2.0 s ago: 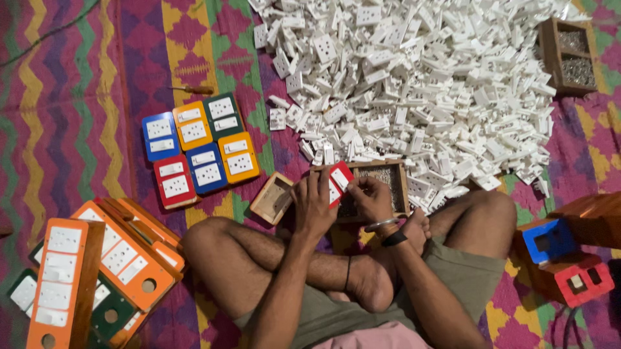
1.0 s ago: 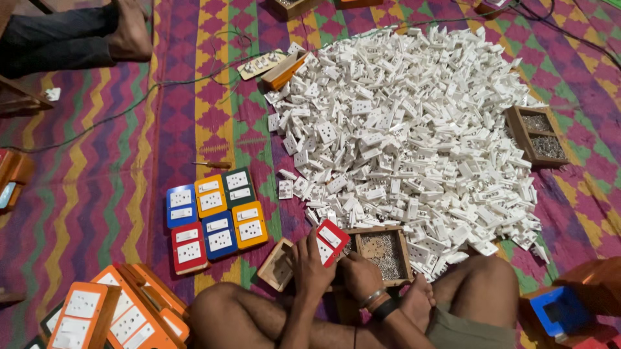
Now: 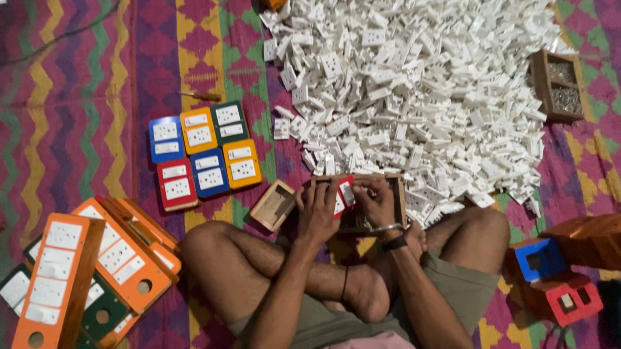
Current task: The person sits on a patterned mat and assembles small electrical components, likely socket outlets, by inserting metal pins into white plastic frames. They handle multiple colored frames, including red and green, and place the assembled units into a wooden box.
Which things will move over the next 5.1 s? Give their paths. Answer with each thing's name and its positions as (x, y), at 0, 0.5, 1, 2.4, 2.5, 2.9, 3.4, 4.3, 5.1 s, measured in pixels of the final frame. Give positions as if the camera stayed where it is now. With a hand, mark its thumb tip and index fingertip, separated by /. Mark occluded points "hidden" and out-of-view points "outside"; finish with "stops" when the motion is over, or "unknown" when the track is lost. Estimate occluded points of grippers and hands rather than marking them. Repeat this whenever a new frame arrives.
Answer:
red faceplate with switch and socket: (343, 197) (343, 198) (349, 198) (316, 195) (315, 195) (340, 202) (336, 205) (339, 204) (339, 197)
left hand: (335, 212)/(334, 178) (333, 215)/(338, 180) (351, 214)/(353, 185) (309, 195)/(308, 184) (308, 197)/(307, 184) (329, 198)/(331, 186) (326, 200)/(327, 188) (331, 200)/(333, 189) (325, 195)/(337, 187)
right hand: (355, 188)/(355, 184) (350, 190)/(354, 187) (360, 184)/(358, 180) (358, 214)/(360, 211) (357, 213)/(359, 209) (350, 199)/(348, 197) (355, 198)/(353, 198) (355, 197)/(355, 201) (357, 193)/(358, 190)

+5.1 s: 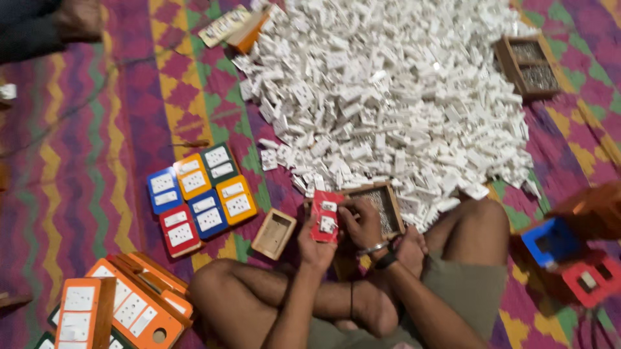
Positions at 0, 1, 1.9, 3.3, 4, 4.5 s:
red faceplate with switch and socket: (326, 216) (322, 214) (315, 217) (335, 222) (341, 224) (341, 224)
left hand: (313, 217)/(324, 207) (306, 215)/(318, 203) (300, 217)/(312, 206) (329, 220)/(331, 209) (341, 224)/(341, 214) (337, 223)/(340, 214)
right hand: (342, 209)/(343, 206) (336, 222)/(333, 206) (360, 210)/(359, 210) (354, 213)/(354, 208) (350, 217)/(350, 214) (350, 214)/(351, 213)

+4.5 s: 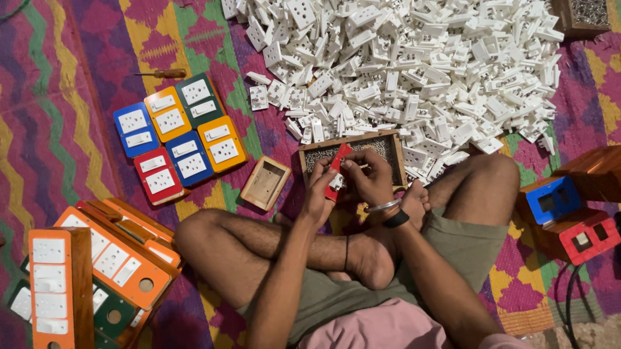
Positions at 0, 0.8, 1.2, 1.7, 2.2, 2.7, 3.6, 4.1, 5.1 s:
red faceplate with switch and socket: (337, 173) (338, 173) (341, 175) (338, 174) (339, 174) (337, 176) (269, 176) (245, 125) (255, 123)
small wooden box: (265, 182) (265, 182) (265, 182) (265, 182) (265, 182) (265, 182) (267, 182) (248, 130) (257, 128)
left hand: (333, 171)/(336, 160) (338, 174)/(339, 163) (337, 176)/(337, 163) (337, 175)/(339, 164) (341, 176)/(341, 164) (343, 185)/(336, 169) (282, 197)/(268, 164) (268, 127)/(234, 115) (275, 148)/(241, 102)
right hand: (348, 162)/(349, 160) (347, 158)/(355, 154) (356, 153)/(362, 154) (351, 159)/(360, 157) (352, 160)/(362, 157) (350, 161)/(351, 162) (338, 162)/(341, 164) (335, 164)/(341, 165) (331, 164)/(339, 165)

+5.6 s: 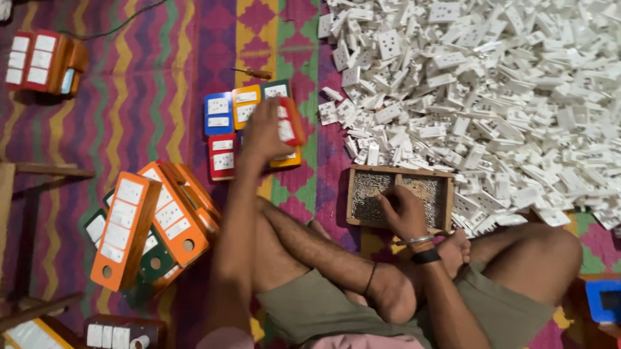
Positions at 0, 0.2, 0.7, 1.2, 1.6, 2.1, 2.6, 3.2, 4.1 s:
red faceplate with switch and socket: (284, 122) (218, 112) (211, 116) (203, 117) (200, 117) (203, 114) (206, 111) (214, 108) (214, 108)
small wooden box: (293, 124) (224, 115) (220, 117) (214, 120) (214, 118) (216, 116) (219, 114) (226, 113) (226, 113)
left hand: (294, 149)/(275, 98) (225, 142)/(208, 87) (217, 150)/(207, 88) (220, 119)/(201, 96) (220, 117)/(201, 95) (225, 118)/(207, 92) (221, 116)/(187, 93) (267, 153)/(230, 145) (303, 170)/(273, 156)
right hand: (379, 197)/(386, 197) (375, 198)/(383, 199) (373, 200)/(380, 199) (372, 201)/(379, 200) (371, 202)/(378, 201) (371, 202)/(378, 200) (371, 201)/(378, 199) (422, 185)/(430, 182) outside

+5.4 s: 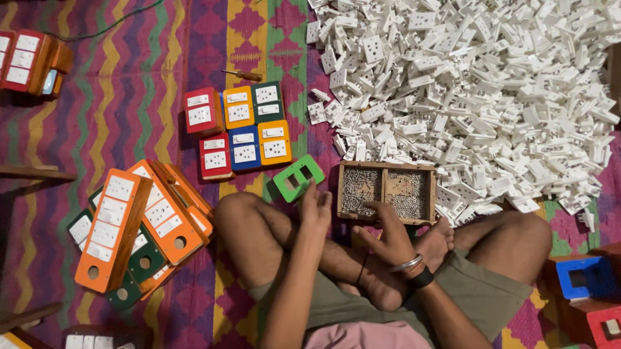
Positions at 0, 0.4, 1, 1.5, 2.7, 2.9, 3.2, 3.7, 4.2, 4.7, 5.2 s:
light green faceplate: (298, 178) (306, 180) (368, 205) (341, 187) (359, 198) (354, 200) (323, 177) (335, 181) (343, 185) (347, 188) (330, 187)
white socket module: hidden hidden hidden hidden (359, 201) (358, 201) (319, 183) (328, 185) (338, 189) (342, 193) (328, 192)
left hand: (314, 183)/(315, 182) (306, 200)/(285, 167) (357, 209)/(345, 174) (312, 179)/(329, 167) (346, 186)/(364, 177) (348, 191)/(362, 181) (311, 177)/(318, 162) (315, 177)/(325, 165) (332, 181)/(340, 166) (338, 184)/(341, 168) (317, 184)/(328, 177)
right hand: (357, 231)/(366, 202) (360, 228)/(363, 215) (386, 193)/(378, 189) (369, 116)/(387, 108) (364, 199)/(361, 187) (362, 200)/(363, 186) (377, 186)/(381, 178) (360, 201)/(360, 194) (352, 202)/(348, 199) (349, 200)/(352, 202) (346, 217)/(348, 211)

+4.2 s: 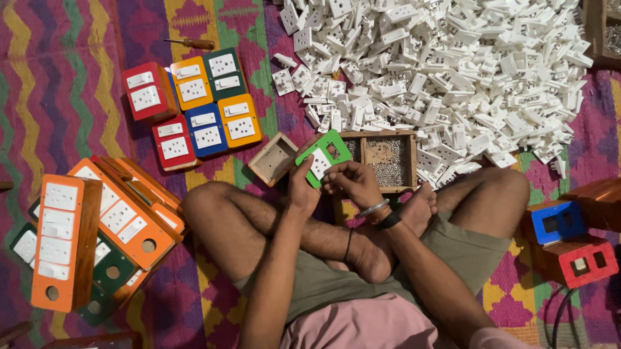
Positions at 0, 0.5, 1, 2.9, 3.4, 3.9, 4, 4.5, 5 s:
light green faceplate: (323, 159) (327, 161) (311, 161) (343, 161) (345, 165) (338, 161) (342, 161) (354, 160) (352, 167)
white socket module: (318, 164) (324, 166) (308, 166) hidden (342, 169) (331, 174) (336, 174) (341, 173) (345, 171)
left hand: (311, 156)/(318, 139) (317, 158)/(319, 140) (296, 160)/(307, 150) (333, 170)/(341, 162) (326, 160)/(338, 148) (326, 162)/(337, 155) (330, 163)/(340, 156) (349, 169)/(354, 158) (337, 157)/(344, 144)
right hand: (335, 175)/(330, 172) (331, 174)/(335, 175) (330, 192)/(332, 184) (342, 174)/(340, 168) (348, 163)/(347, 160) (342, 167)/(342, 161) (341, 167)/(343, 161) (358, 162)/(363, 163) (382, 142)/(379, 141)

